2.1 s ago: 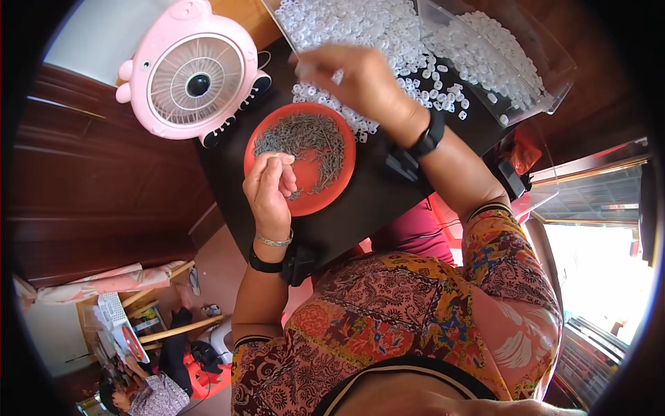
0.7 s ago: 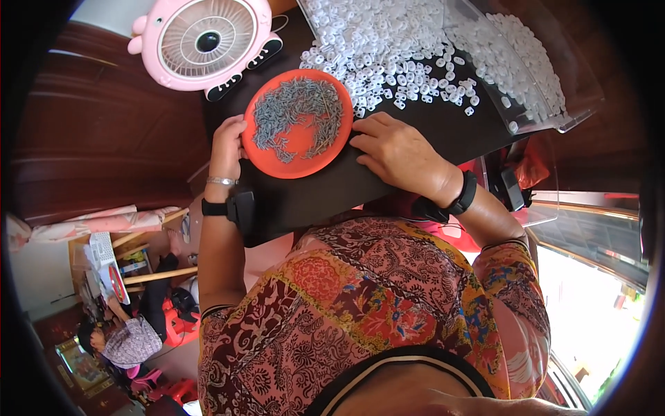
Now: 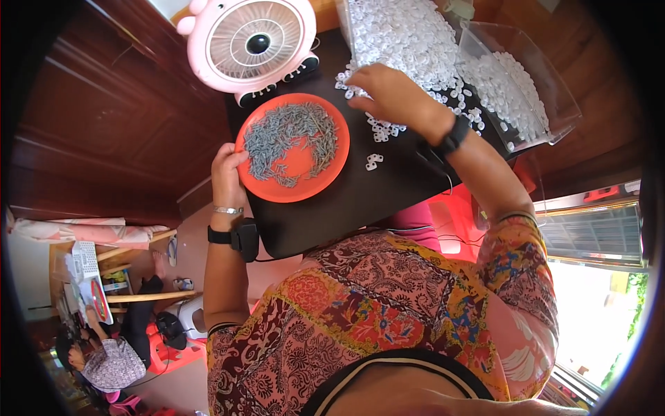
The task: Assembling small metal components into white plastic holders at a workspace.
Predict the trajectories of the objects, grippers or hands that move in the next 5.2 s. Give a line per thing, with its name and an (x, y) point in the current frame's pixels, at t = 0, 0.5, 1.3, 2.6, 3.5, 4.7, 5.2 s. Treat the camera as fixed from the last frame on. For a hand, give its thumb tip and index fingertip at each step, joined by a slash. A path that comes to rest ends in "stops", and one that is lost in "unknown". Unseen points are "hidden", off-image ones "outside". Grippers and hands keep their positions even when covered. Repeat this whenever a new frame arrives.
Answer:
orange plate of metal pins: (293, 148) (283, 162) (278, 155) (290, 133) (312, 122) (334, 112) (334, 112)
white plastic holder: hidden hidden hidden (363, 149) (368, 141) (314, 116) (300, 117)
left hand: (242, 153)/(242, 152) (233, 171)/(231, 169) (229, 166)/(230, 163) (243, 141)/(243, 137) (264, 127)/(266, 125) (311, 115)/(314, 120) (297, 117)/(299, 120)
right hand: (354, 101)/(353, 85) (347, 94)/(349, 89) (354, 94)/(335, 85) (387, 136)/(365, 126) (370, 147)/(374, 138) (325, 112)/(323, 107) (359, 88)/(358, 83)

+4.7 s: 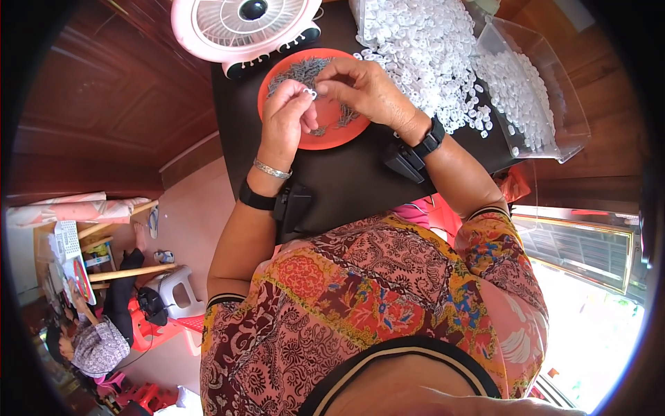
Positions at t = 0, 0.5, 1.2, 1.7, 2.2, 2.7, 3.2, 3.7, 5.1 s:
white plastic holder: (311, 94) (294, 93) (297, 94) (300, 93) (317, 99) (319, 101) (324, 105) (313, 97) (317, 101)
left hand: (307, 92)/(310, 99) (292, 94)/(294, 97) (296, 94)/(297, 98) (299, 94)/(299, 98) (317, 98)/(320, 108) (319, 101)/(320, 111) (324, 108)/(324, 116) (314, 99)/(314, 107) (317, 102)/(316, 111)
right hand: (324, 91)/(322, 84) (363, 67)/(363, 61) (340, 102)/(337, 97) (332, 95)/(332, 92) (327, 86)/(324, 97) (327, 92)/(324, 97) (327, 98)/(330, 104) (392, 44)/(395, 40) (400, 47)/(401, 42)

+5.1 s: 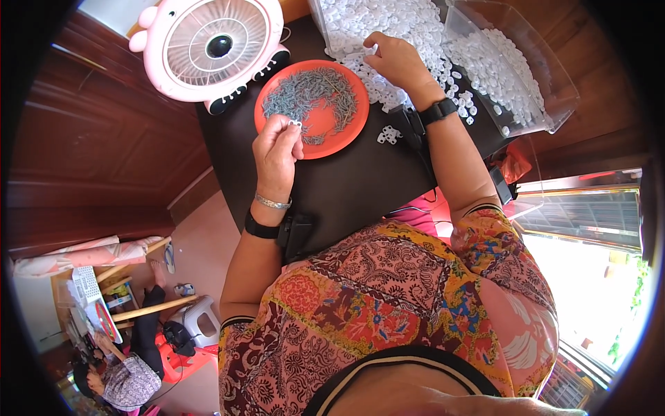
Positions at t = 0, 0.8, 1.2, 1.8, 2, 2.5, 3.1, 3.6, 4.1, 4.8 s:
white plastic holder: (296, 124) (291, 124) (290, 124) (296, 127) (297, 125) (296, 123) (299, 128) (303, 130) (388, 48) hidden
white plastic cap: hidden (296, 117) (302, 113) (302, 115) (301, 116) (298, 120) (300, 127) (304, 129) (388, 48) hidden
right hand: (368, 51)/(369, 45) (304, 120)/(295, 115) (309, 108)/(301, 106) (308, 113)/(299, 111) (307, 114)/(298, 110) (304, 128)/(294, 122) (299, 144)/(291, 121) (303, 137)/(303, 130) (355, 47)/(353, 26) unknown

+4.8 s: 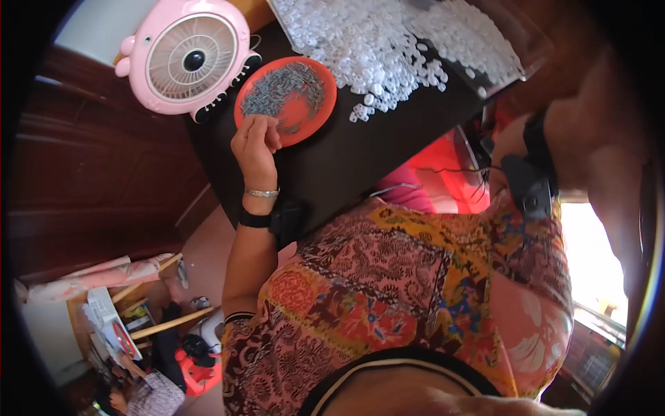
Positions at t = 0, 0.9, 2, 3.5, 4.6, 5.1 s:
left hand: (259, 118)/(273, 125) (256, 138)/(268, 141) (295, 108)/(311, 121) (273, 107)/(279, 114) (266, 107)/(272, 112) (265, 107)/(272, 112)

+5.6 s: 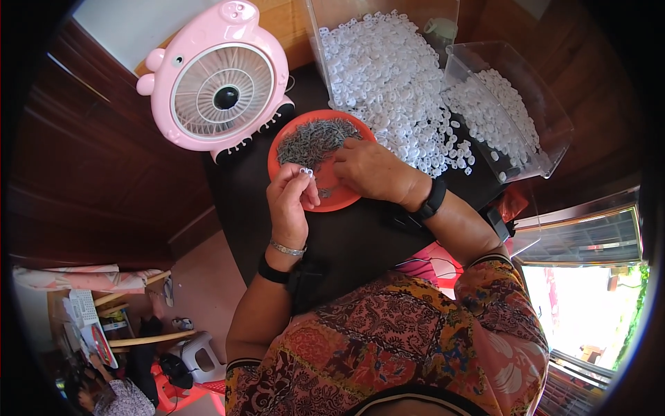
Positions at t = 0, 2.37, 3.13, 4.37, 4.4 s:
white plastic holder: (306, 172) (322, 183) (328, 186) (335, 195) (335, 195)
white plastic cap: hidden hidden (423, 148) (344, 192) (344, 191)
left hand: (301, 173)/(309, 179) (318, 183)/(322, 192) (324, 185)/(328, 195) (331, 192)/(335, 202) (331, 192)/(335, 202)
right hand: (345, 181)/(346, 175) (473, 146)/(472, 138) (425, 158)/(429, 150) (351, 198)/(340, 189) (350, 198)/(341, 189)

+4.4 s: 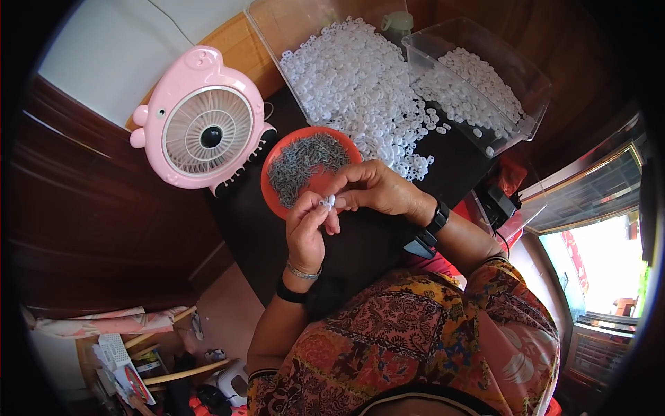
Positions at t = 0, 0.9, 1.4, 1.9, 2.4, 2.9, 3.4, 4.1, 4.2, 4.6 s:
left hand: (320, 204)/(326, 212) (325, 205)/(325, 215) (326, 205)/(326, 217) (323, 202)/(331, 213) (318, 200)/(330, 210) (317, 202)/(326, 216) (320, 205)/(329, 220) (330, 207)/(344, 216) (332, 207)/(344, 216) (338, 208)/(350, 219)
right hand: (337, 205)/(327, 199) (337, 190)/(332, 188) (335, 198)/(329, 195) (335, 211)/(326, 197) (332, 218)/(324, 198) (332, 217)/(326, 201) (333, 219)/(331, 206) (478, 55)/(480, 30) (474, 68)/(475, 49) (454, 135)/(454, 138)

